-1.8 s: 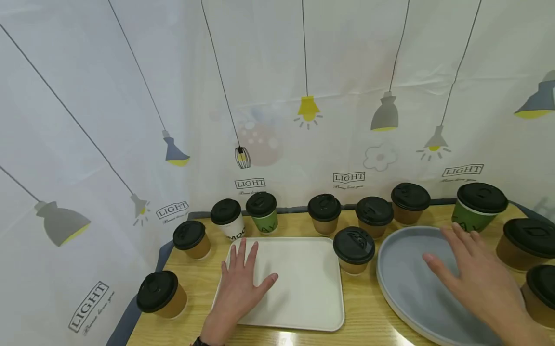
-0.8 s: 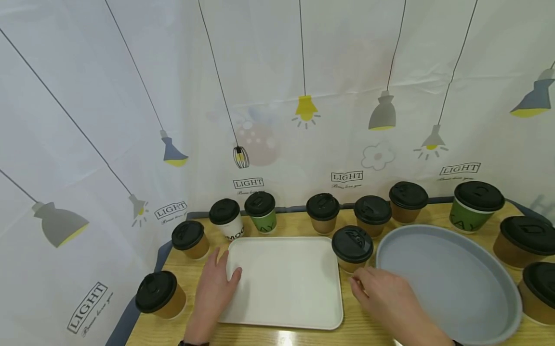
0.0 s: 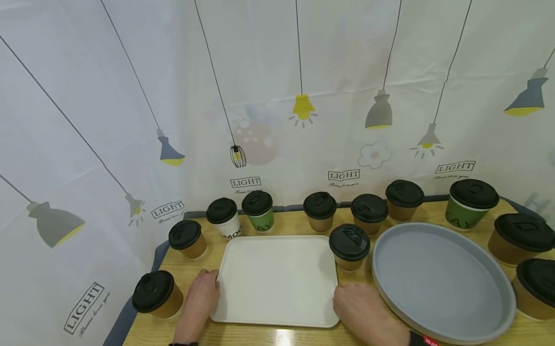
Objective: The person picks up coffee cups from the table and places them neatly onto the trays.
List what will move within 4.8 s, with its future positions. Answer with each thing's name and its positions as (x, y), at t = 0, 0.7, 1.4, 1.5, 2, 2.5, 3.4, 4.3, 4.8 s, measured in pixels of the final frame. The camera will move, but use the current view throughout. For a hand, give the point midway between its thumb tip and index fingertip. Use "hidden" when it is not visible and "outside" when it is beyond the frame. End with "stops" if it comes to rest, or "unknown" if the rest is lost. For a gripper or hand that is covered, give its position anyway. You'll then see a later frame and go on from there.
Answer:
white rectangular tray: (277, 281) (279, 281) (279, 281) (279, 281) (279, 281) (279, 281) (279, 281) (286, 286) (292, 289)
brown paper cup with black lid: (349, 248) (349, 248) (349, 248) (349, 248) (353, 246) (322, 232) (331, 243) stops
left hand: (222, 275) (238, 252) (334, 241) (340, 241) (350, 237) (322, 225) (301, 231) (230, 269) (236, 273)
right hand: (341, 297) (361, 287) (393, 273) (394, 273) (393, 271) (396, 272) (373, 273) (351, 300) (354, 304)

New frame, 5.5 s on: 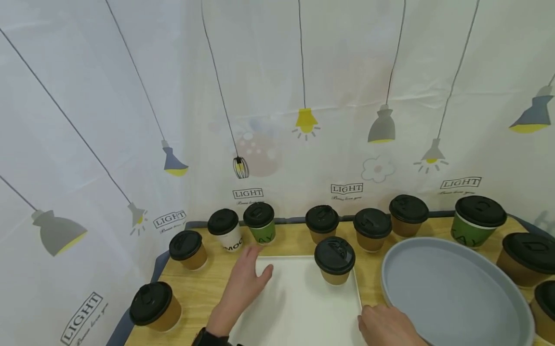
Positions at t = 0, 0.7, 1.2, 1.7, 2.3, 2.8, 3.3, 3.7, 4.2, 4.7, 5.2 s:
brown paper cup with black lid: (322, 223) (322, 223) (322, 223) (324, 221) (317, 218) (294, 223) (291, 246) (294, 258) stops
left hand: (271, 251) (305, 218) (313, 217) (320, 215) (316, 213) (295, 217) (293, 238) (294, 248) (298, 251) (296, 250) (282, 249)

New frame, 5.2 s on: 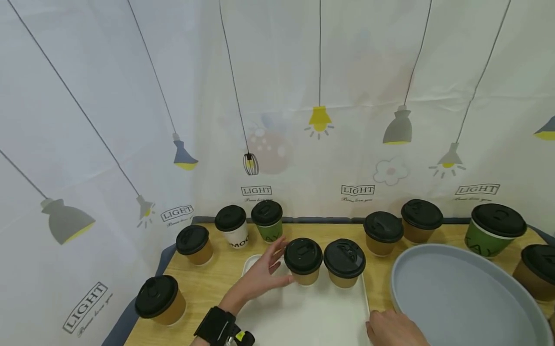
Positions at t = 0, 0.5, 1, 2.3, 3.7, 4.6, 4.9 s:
small green paper cup with black lid: (268, 221) (268, 221) (268, 221) (269, 218) (262, 233) (257, 249) (260, 254)
left hand: (289, 249) (258, 233) (262, 221) (271, 214) (265, 226) (262, 240) (264, 246)

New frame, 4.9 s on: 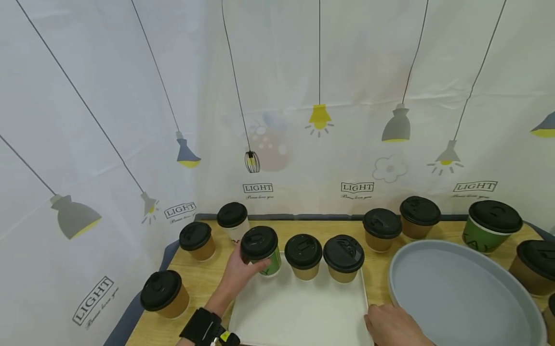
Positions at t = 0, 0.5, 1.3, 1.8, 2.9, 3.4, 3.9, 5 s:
white paper cup with black lid: (234, 221) (234, 221) (234, 221) (234, 221) (234, 220) (234, 220) (231, 216) (229, 211)
left hand: (265, 242) (269, 248) (268, 252) (236, 241) (239, 224) (241, 220) (240, 217) (243, 214)

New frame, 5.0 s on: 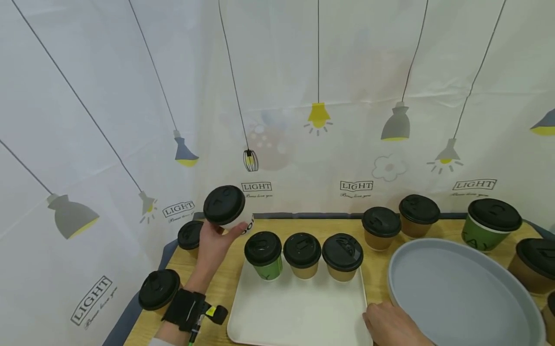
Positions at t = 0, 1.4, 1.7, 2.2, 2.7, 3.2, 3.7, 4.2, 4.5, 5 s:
white paper cup with black lid: (228, 210) (328, 286) (341, 298) (345, 300) stops
left hand: (242, 213) (335, 283) (343, 290) (347, 292) (346, 293) (322, 289) (280, 283) (213, 263) (182, 259) (161, 271)

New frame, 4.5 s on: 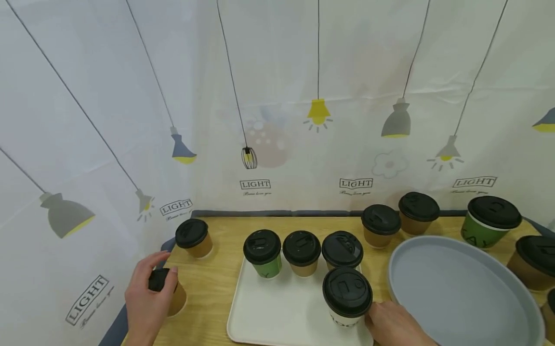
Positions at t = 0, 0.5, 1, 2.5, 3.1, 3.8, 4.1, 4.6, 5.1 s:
brown paper cup with black lid: (166, 291) (162, 290) (165, 288) (244, 285) (287, 292) (298, 298) stops
left hand: (180, 257) (158, 270) (166, 274) (245, 274) (288, 280) (299, 287) (299, 288) (300, 289) (280, 286)

